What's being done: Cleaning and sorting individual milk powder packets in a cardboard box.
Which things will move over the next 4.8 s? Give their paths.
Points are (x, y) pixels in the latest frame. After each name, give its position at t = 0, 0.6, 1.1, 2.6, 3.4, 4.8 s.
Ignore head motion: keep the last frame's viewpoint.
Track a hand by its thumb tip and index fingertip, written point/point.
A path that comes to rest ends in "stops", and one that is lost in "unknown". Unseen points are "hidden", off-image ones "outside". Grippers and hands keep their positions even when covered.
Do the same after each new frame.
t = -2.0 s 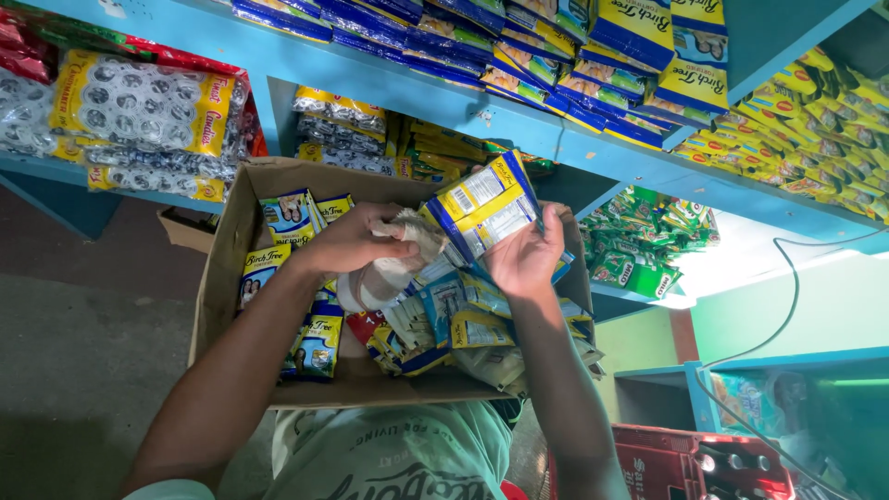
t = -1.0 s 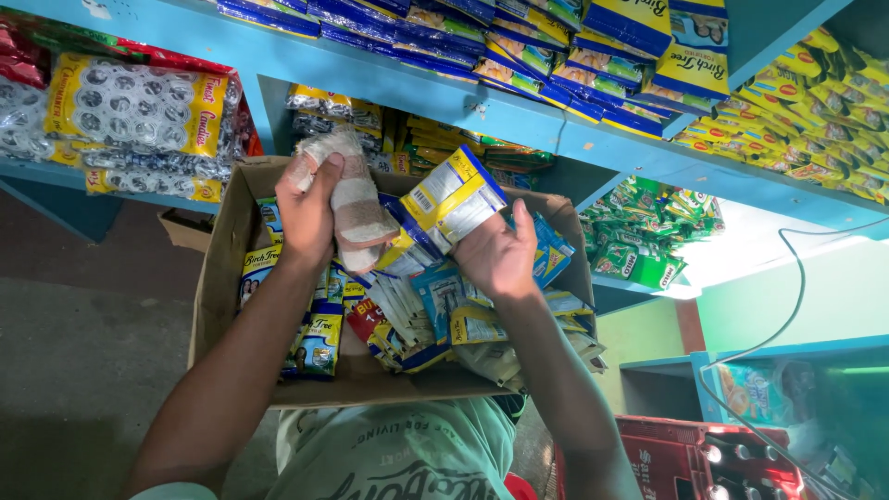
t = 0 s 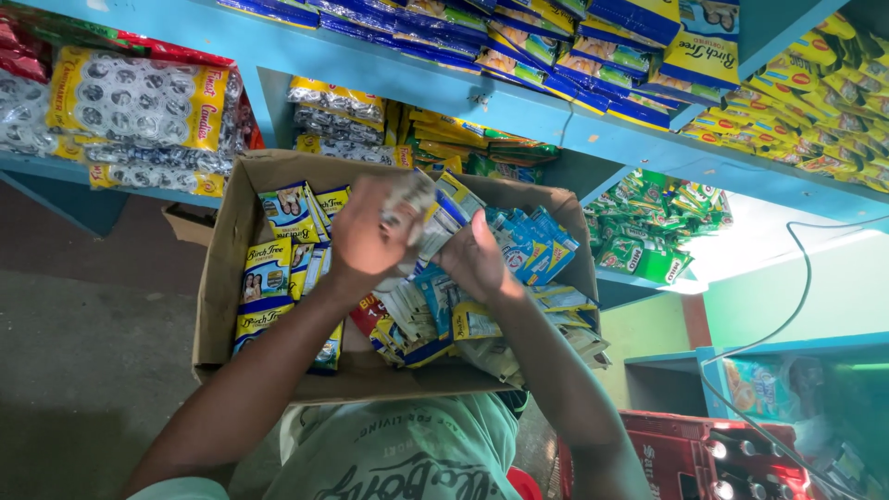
beige striped cleaning cloth: (407, 211) (406, 204) (410, 211) (421, 255) (414, 245) (407, 248)
strip of yellow and blue milk powder packets: (447, 217) (446, 218) (449, 218) (459, 200) (462, 197) (467, 220)
left hand: (416, 208)/(403, 193) (416, 209)/(411, 188) (414, 213)/(420, 182) (439, 252)/(448, 237) (419, 233)/(425, 235) (420, 226)/(425, 223)
right hand: (484, 209)/(419, 206) (489, 213)/(418, 205) (504, 208)/(424, 208) (544, 208)/(454, 193) (537, 200)/(473, 183) (529, 206)/(453, 183)

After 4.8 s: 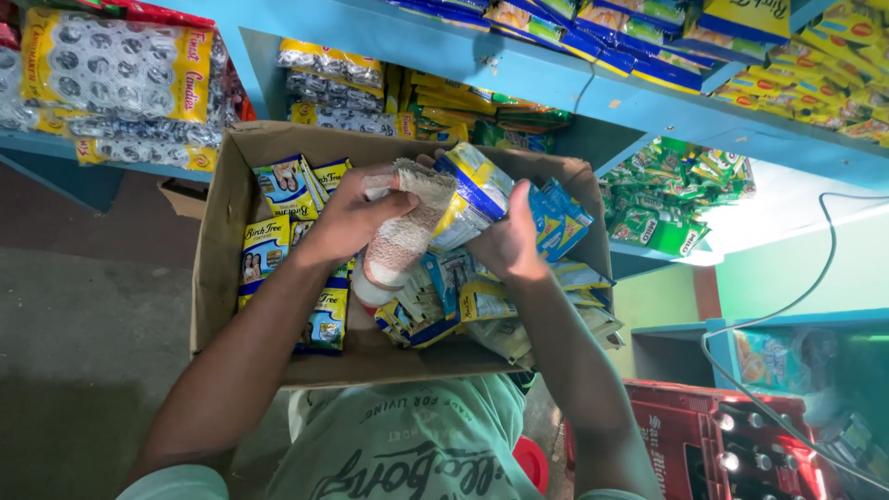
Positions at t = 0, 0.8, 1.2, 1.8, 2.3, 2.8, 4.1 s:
beige striped cleaning cloth: (403, 229) (368, 191) (435, 224) (394, 184) (444, 229) (343, 175) (389, 207)
strip of yellow and blue milk powder packets: (467, 197) (455, 195) (450, 185) (444, 193) (445, 181) (432, 189) (462, 170)
left hand: (416, 205)/(420, 201) (374, 159)/(368, 141) (435, 219)/(442, 203) (406, 184)/(394, 168) (459, 224)/(446, 202) (335, 134)/(342, 127) (397, 153)/(398, 146)
right hand: (533, 181)/(450, 157) (546, 173)/(450, 150) (518, 189)/(438, 200) (486, 192)/(417, 188) (489, 191)/(416, 216) (475, 208)/(447, 175) (512, 169)/(430, 167)

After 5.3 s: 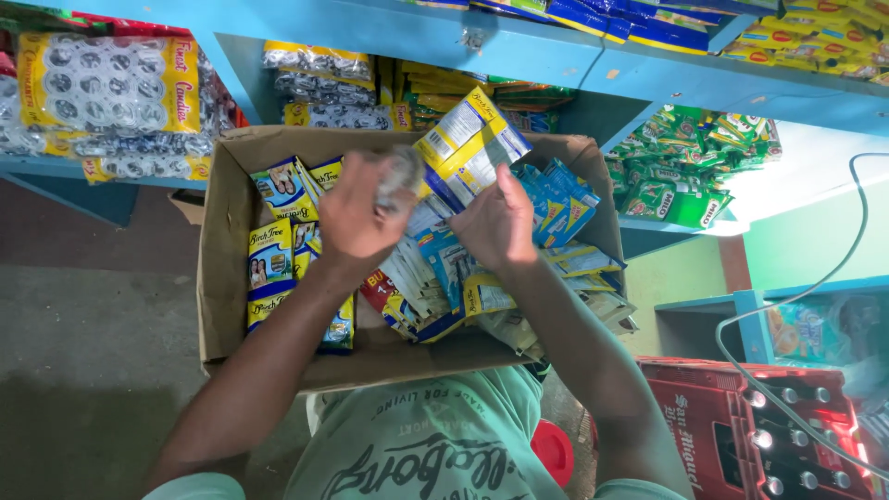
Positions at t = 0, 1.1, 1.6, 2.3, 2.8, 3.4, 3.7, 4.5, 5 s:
beige striped cleaning cloth: (397, 183) (360, 178) (387, 214) (381, 185) (392, 184) (405, 189) (414, 199) (351, 184) (387, 200)
strip of yellow and blue milk powder packets: (464, 156) (451, 162) (470, 160) (464, 161) (456, 163) (466, 164) (466, 161) (443, 179) (451, 170)
left hand: (410, 187)/(401, 167) (379, 156)/(361, 153) (386, 216)/(394, 206) (396, 176)/(386, 161) (393, 179)/(393, 167) (409, 185)/(408, 169) (423, 200)/(409, 181) (344, 138)/(345, 143) (409, 190)/(375, 193)
right hand: (509, 152)/(450, 146) (507, 154)/(452, 142) (553, 157)/(505, 132) (526, 154)/(463, 131) (495, 178)/(437, 168) (489, 174)/(434, 165) (490, 178)/(437, 170) (497, 163)/(422, 155) (472, 178)/(418, 180)

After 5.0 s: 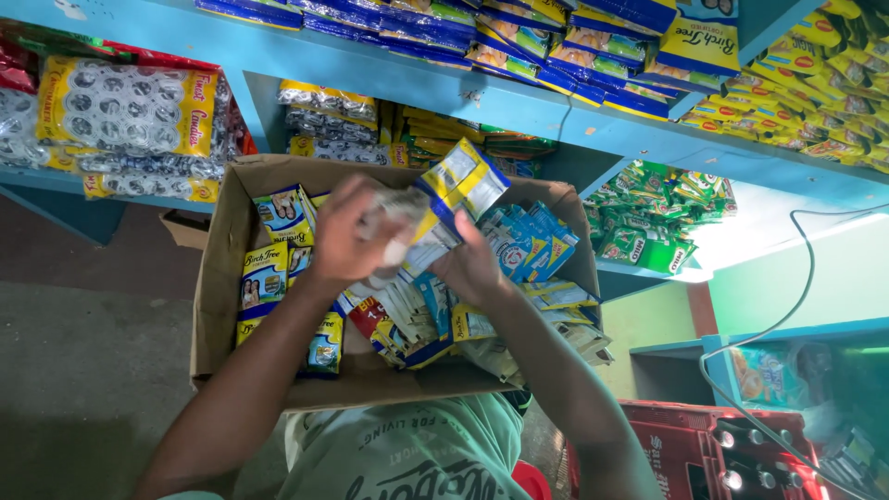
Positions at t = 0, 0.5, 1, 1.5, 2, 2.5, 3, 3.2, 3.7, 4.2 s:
beige striped cleaning cloth: (393, 226) (354, 214) (404, 260) (402, 252) (405, 253) (402, 222) (415, 207) (418, 215) (397, 203) (420, 228)
strip of yellow and blue milk powder packets: (451, 203) (442, 213) (474, 206) (455, 196) (466, 198) (460, 197) (455, 197) (454, 201) (443, 207) (452, 187)
left hand: (415, 218)/(383, 220) (361, 166)/(352, 187) (418, 242)/(432, 229) (421, 227)/(426, 228) (429, 231)/(424, 229) (408, 198)/(405, 179) (418, 212)/(414, 184) (420, 217)/(417, 194) (409, 199)/(397, 176) (428, 223)/(419, 207)
right hand: (471, 211)/(419, 210) (493, 208)/(432, 199) (528, 201)/(504, 182) (501, 189)/(441, 190) (523, 182)/(463, 181) (507, 193)/(457, 184) (487, 211)/(439, 207) (487, 211)/(435, 206) (481, 207)/(431, 201) (472, 212)/(412, 220)

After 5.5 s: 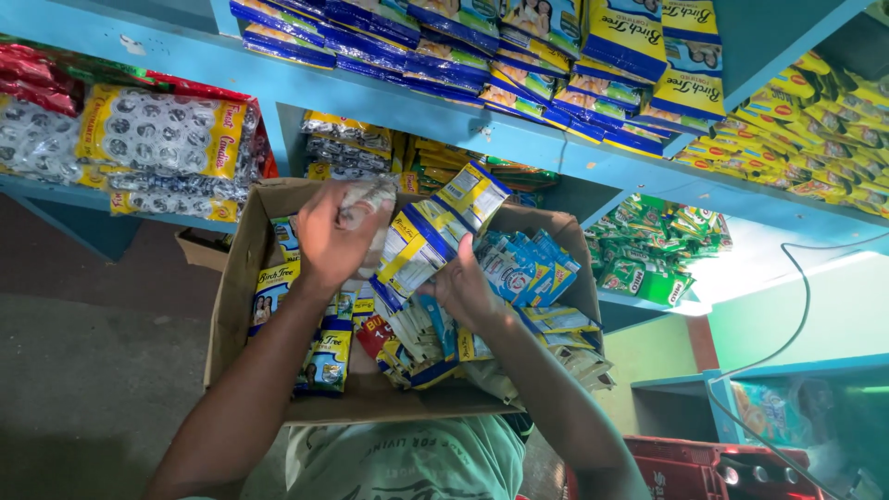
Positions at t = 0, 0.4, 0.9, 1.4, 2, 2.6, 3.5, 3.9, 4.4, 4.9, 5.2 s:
beige striped cleaning cloth: (367, 218) (413, 241) (342, 236) (357, 237) (427, 244) (444, 259) (423, 234) (437, 258) (446, 290) (449, 296) (449, 287)
strip of yellow and blue milk powder packets: (439, 229) (455, 221) (433, 245) (467, 243) (465, 234) (473, 229) (469, 240) (465, 221) (467, 225) (476, 225) (470, 219)
left hand: (388, 209)/(367, 198) (436, 236)/(408, 228) (369, 175)/(352, 178) (362, 187)/(359, 190) (442, 241)/(422, 234) (457, 257)/(438, 247) (432, 235)/(418, 226) (445, 251)/(448, 245) (454, 281)/(449, 280) (461, 290)/(466, 290) (460, 279)/(456, 279)
right hand: (476, 232)/(409, 238) (472, 230)/(402, 244) (494, 253)/(449, 231) (517, 220)/(452, 188) (485, 229)/(439, 249) (501, 235)/(455, 236) (510, 216)/(461, 205) (489, 199)/(439, 230) (503, 216)/(441, 205) (523, 211)/(458, 192) (508, 217)/(449, 198)

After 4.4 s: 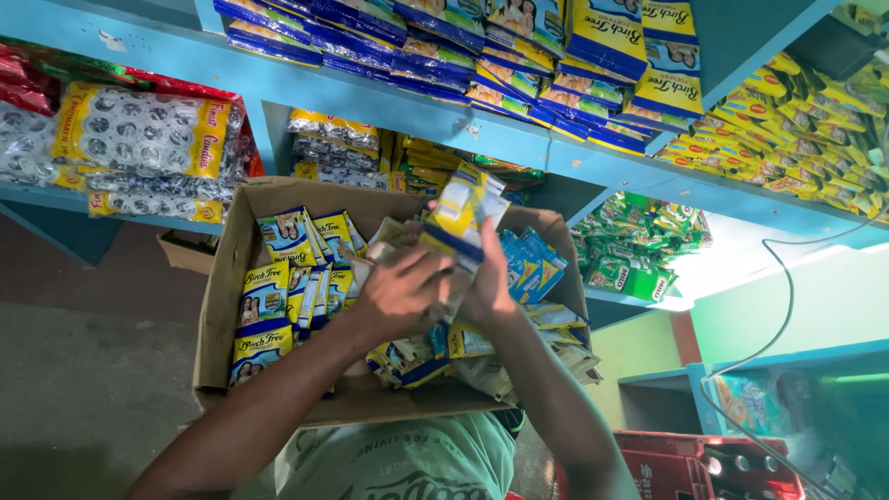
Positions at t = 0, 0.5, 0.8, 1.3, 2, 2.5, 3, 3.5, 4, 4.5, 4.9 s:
beige striped cleaning cloth: (442, 290) (445, 296) (445, 288) (446, 283) (420, 275) (420, 264) (399, 256) (428, 263) (445, 279) (429, 257) (420, 230)
strip of yellow and blue milk powder packets: (461, 225) (470, 225) (464, 219) (463, 215) (486, 229) (477, 218) (477, 217) (475, 216) (474, 213) (476, 214) (469, 219)
left hand: (449, 281)/(444, 280) (456, 291)/(461, 290) (456, 279)/(451, 280) (446, 279)/(449, 278) (428, 271)/(444, 248) (425, 257)/(435, 239) (406, 227)/(404, 213) (441, 259)/(442, 250) (452, 284)/(454, 269) (445, 258)/(442, 245) (425, 233)/(425, 208)
right hand: (498, 216)/(435, 205) (517, 211)/(452, 192) (502, 217)/(444, 199) (463, 228)/(423, 220) (538, 214)/(497, 173) (502, 212)/(475, 194) (525, 204)/(481, 189) (521, 203)/(478, 194) (522, 207)/(479, 194) (522, 207)/(480, 197) (488, 214)/(458, 204)

